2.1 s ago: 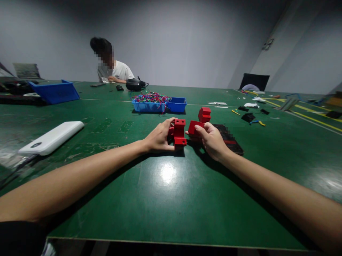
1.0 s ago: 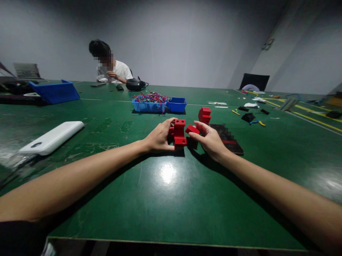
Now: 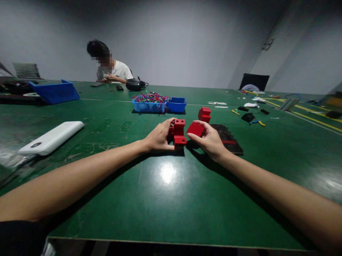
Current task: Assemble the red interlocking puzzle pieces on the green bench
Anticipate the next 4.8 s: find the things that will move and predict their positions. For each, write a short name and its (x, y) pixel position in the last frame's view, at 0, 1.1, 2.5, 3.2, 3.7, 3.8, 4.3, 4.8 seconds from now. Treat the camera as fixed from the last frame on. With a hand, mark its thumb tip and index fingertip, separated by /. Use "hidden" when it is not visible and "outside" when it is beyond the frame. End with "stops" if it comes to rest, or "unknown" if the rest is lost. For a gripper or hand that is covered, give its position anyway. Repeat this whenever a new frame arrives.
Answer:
red curved puzzle piece: (196, 129) (196, 131) (186, 133) (185, 132) (185, 131) stops
red curved puzzle piece: (172, 132) (172, 132) (172, 132) (172, 132) (172, 132) (172, 132) (172, 132) (188, 136)
right hand: (187, 134)/(193, 123) (186, 134)/(193, 126) (188, 142)/(185, 126) (185, 143)/(190, 117) (186, 142)/(179, 124) (187, 142)/(180, 124) (184, 145)/(182, 127) (185, 145)/(185, 127)

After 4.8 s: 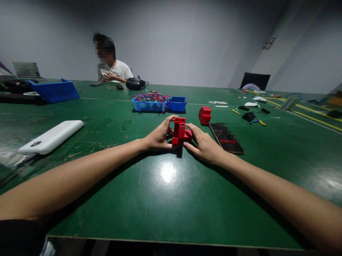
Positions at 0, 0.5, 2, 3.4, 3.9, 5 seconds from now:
red curved puzzle piece: (188, 134) (191, 129) (194, 126) (193, 131) stops
right hand: (184, 144)/(185, 126) (191, 130)/(192, 124) (191, 127)/(193, 122) (194, 122)/(195, 127) (194, 124)/(195, 123) (189, 135)/(191, 123)

